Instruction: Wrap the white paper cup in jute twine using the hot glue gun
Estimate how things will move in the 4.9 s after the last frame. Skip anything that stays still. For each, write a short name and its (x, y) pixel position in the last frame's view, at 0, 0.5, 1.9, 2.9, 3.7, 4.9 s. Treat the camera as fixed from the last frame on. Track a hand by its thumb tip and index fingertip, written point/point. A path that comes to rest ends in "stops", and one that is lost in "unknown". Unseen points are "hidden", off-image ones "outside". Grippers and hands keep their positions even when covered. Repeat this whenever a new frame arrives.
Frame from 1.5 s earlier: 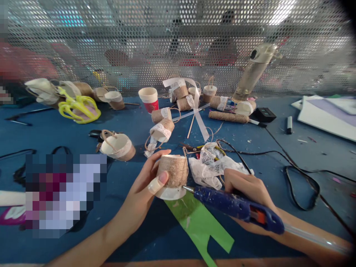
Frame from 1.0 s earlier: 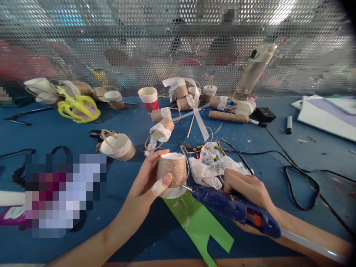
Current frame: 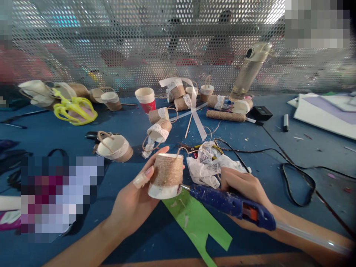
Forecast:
blue hot glue gun: (231, 205) (231, 207) (233, 208) (236, 212) (233, 209) (233, 189)
left hand: (153, 164)/(164, 150) (157, 165)/(163, 150) (152, 165)/(162, 153) (157, 166)/(168, 153) (157, 164)/(168, 154) (164, 168)/(163, 154)
right hand: (227, 205)/(233, 198) (228, 209)/(234, 200) (224, 210)/(234, 201) (220, 187)/(236, 203) (221, 200)/(234, 203) (206, 191)/(217, 191)

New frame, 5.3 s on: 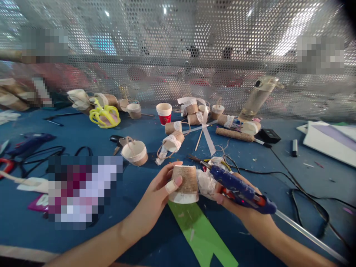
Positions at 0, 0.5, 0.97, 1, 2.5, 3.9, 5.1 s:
twine-wrapped white paper cup: (184, 184) (190, 187) (192, 187) (192, 187) (192, 191) (191, 204) (180, 181)
blue hot glue gun: (240, 190) (235, 183) (231, 182) (231, 182) (231, 188) (256, 162) (248, 206)
left hand: (181, 175)/(182, 164) (183, 179)/(186, 166) (183, 179)/(186, 164) (183, 179)/(186, 164) (187, 188)/(189, 171) (187, 190)/(197, 179) (169, 172)/(166, 153)
right hand: (214, 194)/(221, 194) (212, 192)/(216, 193) (210, 191)/(214, 190) (210, 191)/(214, 189) (210, 194)/(214, 195) (226, 167)/(231, 167) (227, 202)/(241, 210)

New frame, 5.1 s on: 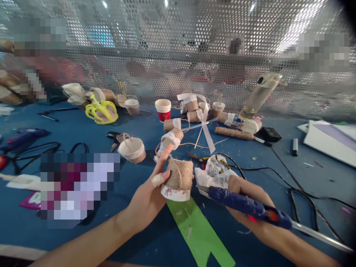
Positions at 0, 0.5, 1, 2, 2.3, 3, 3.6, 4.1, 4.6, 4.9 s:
twine-wrapped white paper cup: (179, 180) (180, 180) (180, 180) (179, 181) (179, 181) (179, 180) (177, 178) (196, 228) (194, 229) (192, 208)
blue hot glue gun: (248, 206) (240, 216) (237, 221) (238, 215) (238, 215) (236, 212) (248, 208) (244, 217) (241, 232) (252, 228)
left hand: (168, 170)/(164, 150) (172, 171)/(167, 150) (175, 174)/(163, 149) (170, 171)/(168, 150) (170, 170)/(168, 151) (171, 169)/(170, 150) (168, 167)/(171, 151) (197, 210)/(208, 199) (196, 210)/(206, 196) (190, 190)/(200, 183)
right hand: (226, 202)/(241, 211) (224, 207)/(238, 214) (225, 206)/(238, 214) (229, 211)/(240, 213) (228, 211)/(240, 214) (226, 207)/(239, 214) (231, 202)/(246, 210) (222, 211)/(231, 214) (227, 217)/(225, 223) (239, 211)/(234, 218)

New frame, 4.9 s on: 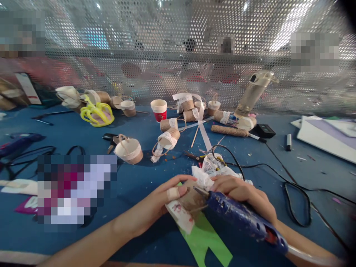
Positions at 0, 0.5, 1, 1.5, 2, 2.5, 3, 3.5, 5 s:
twine-wrapped white paper cup: (188, 205) (176, 174) (176, 182) (179, 183) (182, 187) (185, 187) (180, 181) (179, 191) (171, 174)
blue hot glue gun: (245, 220) (225, 177) (226, 184) (226, 178) (225, 177) (225, 180) (225, 193) (232, 189) (238, 204)
left hand: (186, 187)/(196, 180) (168, 164)/(173, 158) (175, 173)/(178, 163) (175, 177)/(178, 162) (177, 185)/(179, 164) (177, 186)/(180, 164) (177, 175)/(181, 162) (178, 179)/(186, 168) (162, 162)/(171, 155)
right hand: (233, 205)/(228, 211) (202, 185)/(205, 185) (202, 189)/(206, 190) (204, 187)/(205, 189) (204, 186)/(206, 189) (202, 186)/(205, 186) (201, 199)/(208, 193) (209, 187)/(214, 187) (218, 201)/(229, 204)

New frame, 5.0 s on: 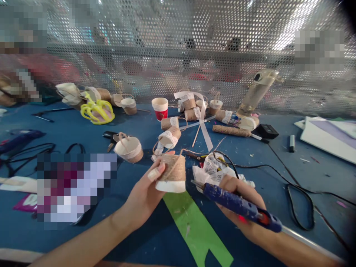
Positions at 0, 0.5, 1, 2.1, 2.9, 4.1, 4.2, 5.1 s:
blue hot glue gun: (240, 207) (229, 213) (226, 215) (226, 211) (227, 208) (229, 207) (229, 207) (236, 198)
left hand: (163, 161)/(172, 154) (174, 172)/(172, 157) (180, 179)/(169, 160) (173, 173)/(169, 155) (169, 167)/(173, 156) (166, 166)/(175, 158) (167, 166)/(175, 159) (165, 164)/(170, 162)
right hand: (219, 203)/(231, 206) (216, 201)/(230, 209) (217, 204)/(227, 211) (226, 214)/(230, 207) (223, 205)/(233, 206) (221, 203)/(234, 207) (221, 203)/(235, 206) (224, 196)/(237, 201)

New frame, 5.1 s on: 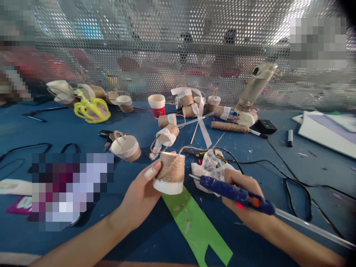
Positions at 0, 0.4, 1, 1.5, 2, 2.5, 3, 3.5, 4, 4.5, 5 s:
twine-wrapped white paper cup: (170, 174) (188, 199) (180, 179) (181, 180) (184, 183) (188, 185) (190, 187) (188, 187) (183, 181) (179, 190) (177, 223)
blue hot glue gun: (235, 194) (233, 189) (248, 190) (241, 181) (235, 177) (231, 176) (229, 175) (229, 178) (229, 185) (227, 189) (229, 169)
jute twine spool: (229, 127) (229, 127) (229, 127) (229, 127) (229, 127) (229, 127) (229, 127) (229, 127) (229, 127) (229, 127) (228, 135)
left hand: (162, 162)/(168, 160) (187, 189)/(191, 172) (177, 171)/(175, 162) (175, 172)/(176, 161) (175, 175)/(178, 161) (177, 179)/(180, 162) (179, 182)/(181, 163) (177, 176)/(182, 159) (177, 177)/(183, 162) (177, 178)/(183, 164) (163, 210)/(194, 186)
right hand: (222, 192)/(236, 197) (213, 185)/(221, 187) (215, 195)/(224, 190) (213, 187)/(219, 187) (210, 185)/(215, 190) (208, 186)/(212, 191) (206, 188)/(212, 192) (205, 190)/(212, 191) (205, 193)/(211, 187) (209, 189)/(213, 189) (214, 171)/(214, 164)

